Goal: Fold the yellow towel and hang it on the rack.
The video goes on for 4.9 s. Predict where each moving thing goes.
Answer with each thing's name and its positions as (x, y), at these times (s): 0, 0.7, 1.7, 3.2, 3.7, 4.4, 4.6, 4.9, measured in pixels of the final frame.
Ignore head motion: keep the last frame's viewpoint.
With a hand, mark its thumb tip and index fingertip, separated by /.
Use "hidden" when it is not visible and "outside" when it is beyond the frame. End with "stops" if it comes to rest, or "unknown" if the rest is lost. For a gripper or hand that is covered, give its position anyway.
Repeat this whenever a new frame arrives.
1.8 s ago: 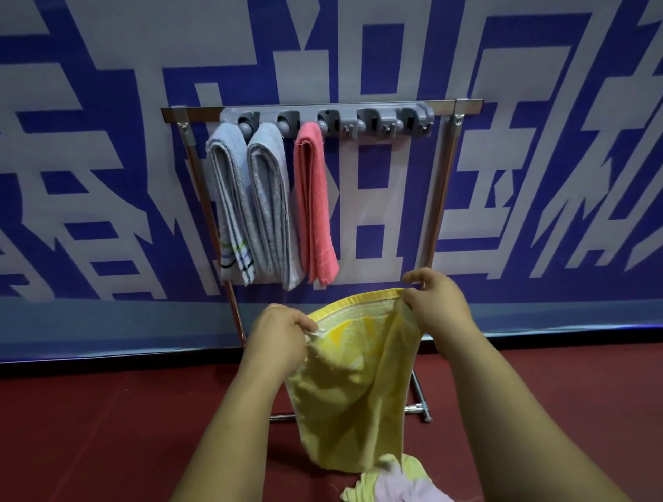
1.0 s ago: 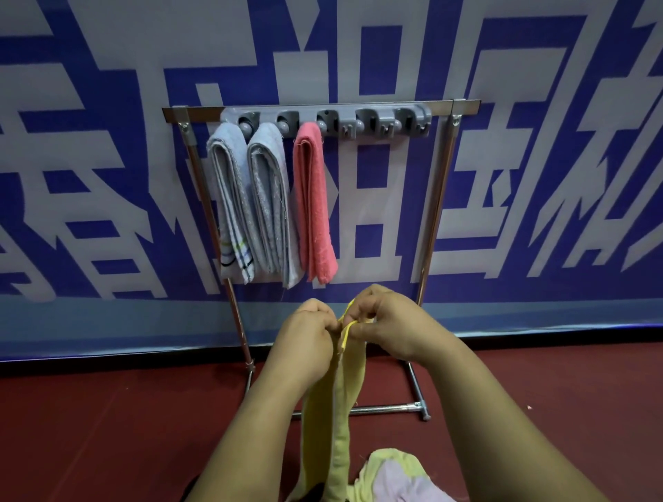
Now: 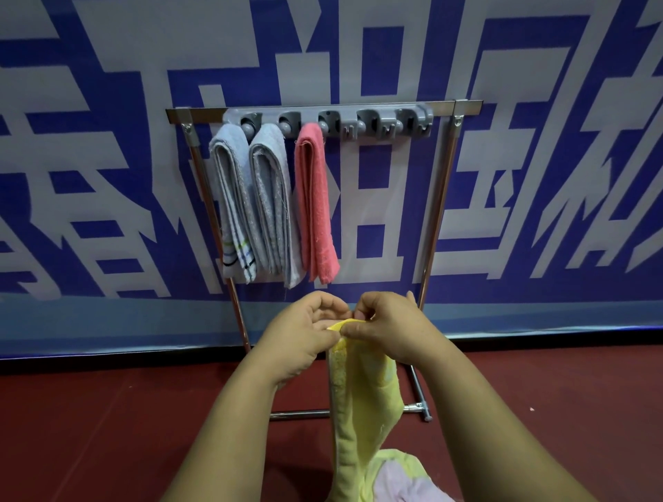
yellow patterned towel: (363, 409) (350, 387) (315, 355) (346, 354) (346, 363) (333, 386) (329, 384) (344, 377)
left hand: (338, 340)/(343, 314) (326, 306)/(336, 310) (274, 254)/(287, 261) (300, 271)/(300, 269) (312, 271)/(314, 269) (324, 287)/(325, 281) (330, 289)/(330, 282) (336, 291)/(335, 284)
right hand: (341, 320)/(362, 323) (340, 301)/(361, 304) (360, 264)/(362, 268) (386, 266)/(387, 268) (380, 269)/(360, 274) (382, 293)/(356, 293) (369, 300)/(358, 299) (356, 295)/(358, 296)

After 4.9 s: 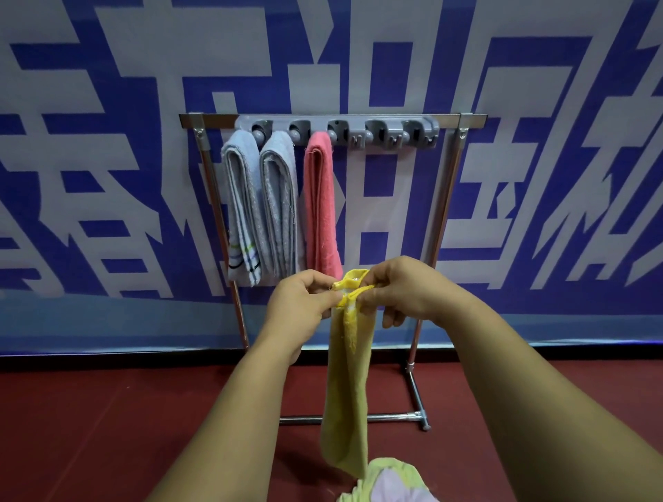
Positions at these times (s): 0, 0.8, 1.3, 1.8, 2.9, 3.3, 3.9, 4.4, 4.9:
yellow patterned towel: (348, 381) (340, 394) (349, 388) (347, 390) (323, 370) (331, 350) (331, 282) (338, 266) (352, 262)
left hand: (341, 296)/(342, 289) (345, 302)/(347, 294) (352, 299)/(347, 294) (340, 304)/(344, 297) (322, 275)/(327, 266) (312, 230)/(311, 218) (342, 222)/(344, 210) (348, 221)/(348, 224) (345, 232)/(326, 217)
right hand: (362, 300)/(363, 301) (352, 294)/(359, 292) (354, 296)/(357, 296) (354, 293)/(360, 298) (352, 288)/(370, 295) (340, 227)/(343, 229) (347, 129)/(346, 133) (384, 85)/(383, 76) (395, 89)/(385, 74)

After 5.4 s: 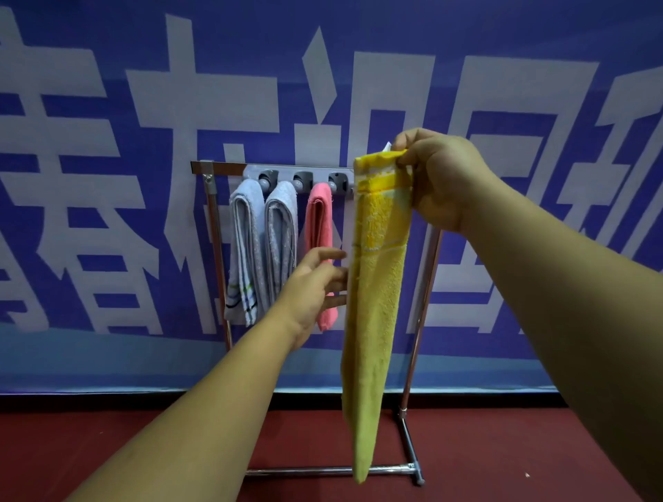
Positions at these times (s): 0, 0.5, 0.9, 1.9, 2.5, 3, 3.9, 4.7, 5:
yellow patterned towel: (373, 311) (359, 358) (354, 363) (338, 343) (336, 344) (358, 324) (344, 330) (348, 347) (344, 357)
left hand: (342, 276)/(345, 260) (382, 257)/(387, 253) (347, 236)/(352, 243) (341, 230)/(347, 239) (326, 229)/(329, 224) (325, 219)/(327, 219) (315, 227)/(318, 216) (307, 235)/(321, 229) (305, 245)/(319, 240)
right hand: (403, 169)/(399, 154) (390, 206)/(385, 189) (335, 228)/(353, 237) (375, 223)/(368, 231) (385, 215)/(377, 207) (401, 195)/(394, 194) (400, 183)/(393, 180) (399, 213)/(399, 210) (395, 223)/(401, 224)

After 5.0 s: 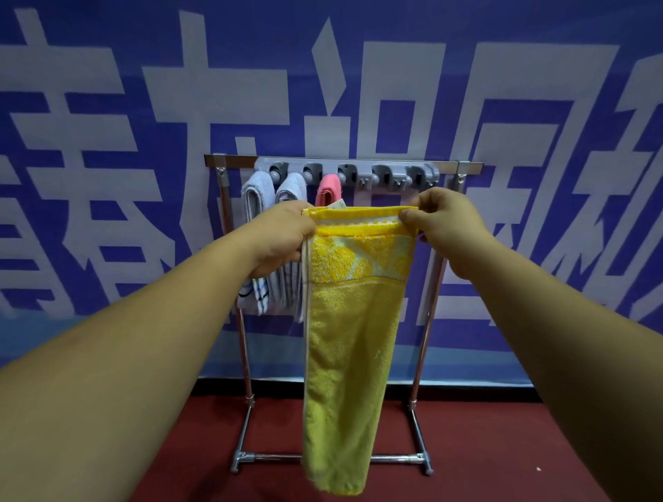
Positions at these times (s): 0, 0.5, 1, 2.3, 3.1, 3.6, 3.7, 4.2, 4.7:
yellow patterned towel: (351, 342) (364, 365) (361, 367) (350, 381) (363, 351) (348, 321) (351, 312) (370, 290) (365, 301)
left hand: (313, 233)/(327, 229) (325, 271)/(339, 267) (337, 261)/(337, 270) (361, 263)/(359, 277) (356, 253)/(371, 250) (374, 253)/(376, 242) (373, 286)/(377, 269) (370, 313)/(371, 289) (366, 323)/(373, 301)
right hand: (403, 211)/(408, 213) (403, 250)/(399, 244) (409, 248)/(407, 252) (377, 258)/(378, 249) (377, 229)/(390, 217) (361, 214)/(355, 214) (370, 196)/(360, 197) (405, 173)/(393, 170) (408, 169)/(396, 165)

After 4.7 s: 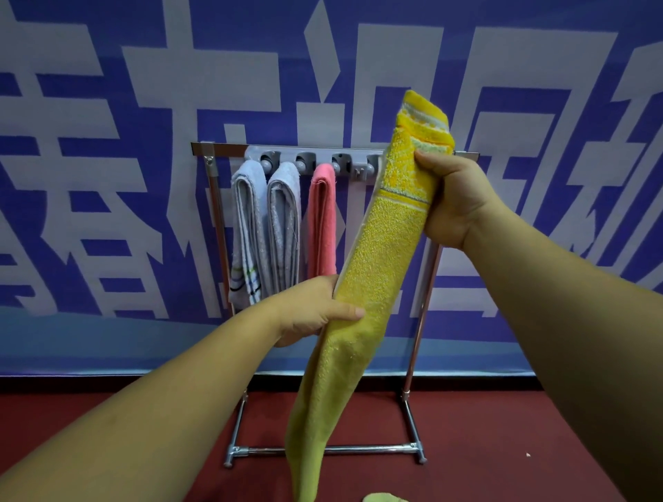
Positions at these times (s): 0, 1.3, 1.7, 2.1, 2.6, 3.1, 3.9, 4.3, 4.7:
yellow patterned towel: (363, 295) (365, 322) (357, 333) (364, 318) (354, 342) (360, 329) (383, 305) (383, 310) (399, 304)
left hand: (363, 318)/(370, 295) (354, 274)/(358, 281) (352, 282)/(357, 272) (358, 290)/(360, 251) (352, 280)/(360, 303) (366, 311)/(372, 300) (355, 371)/(365, 353) (338, 403)/(349, 386) (356, 234)/(363, 226)
right hand: (408, 157)/(395, 153) (374, 276)/(364, 276) (380, 258)/(366, 270) (378, 270)/(369, 265) (367, 281)/(358, 272) (386, 267)/(374, 260) (412, 254)/(416, 249) (416, 248)/(418, 247) (399, 228)/(398, 243)

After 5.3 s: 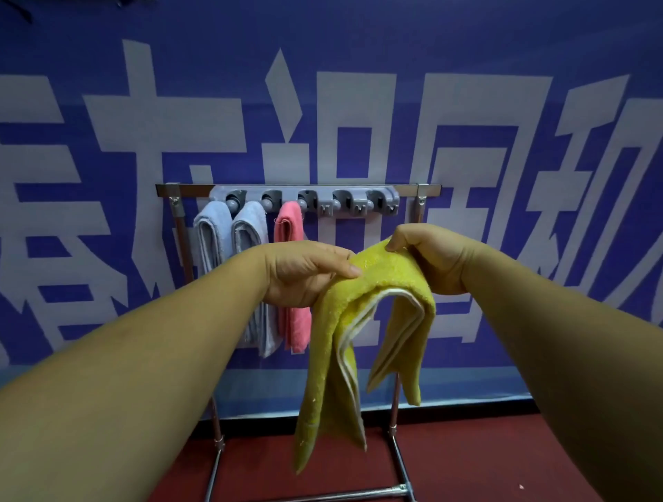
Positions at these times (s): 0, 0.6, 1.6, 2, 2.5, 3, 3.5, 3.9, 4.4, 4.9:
yellow patterned towel: (357, 311) (360, 281) (327, 248) (331, 267) (323, 268) (327, 272) (325, 278) stops
left hand: (362, 280)/(368, 281) (352, 253)/(347, 250) (316, 195)/(318, 196) (325, 220)/(319, 211) (314, 218)/(314, 215) (316, 219)/(315, 220) (317, 234)/(317, 207) (320, 268)/(293, 218) (342, 322)/(314, 278) (351, 421)/(339, 389)
right hand: (383, 249)/(373, 261) (365, 224)/(362, 229) (338, 196)/(338, 200) (334, 204)/(332, 199) (331, 222)/(332, 218) (343, 227)/(332, 204) (347, 261)/(356, 231) (335, 277)/(368, 242) (354, 316)/(383, 284) (379, 433)/(392, 407)

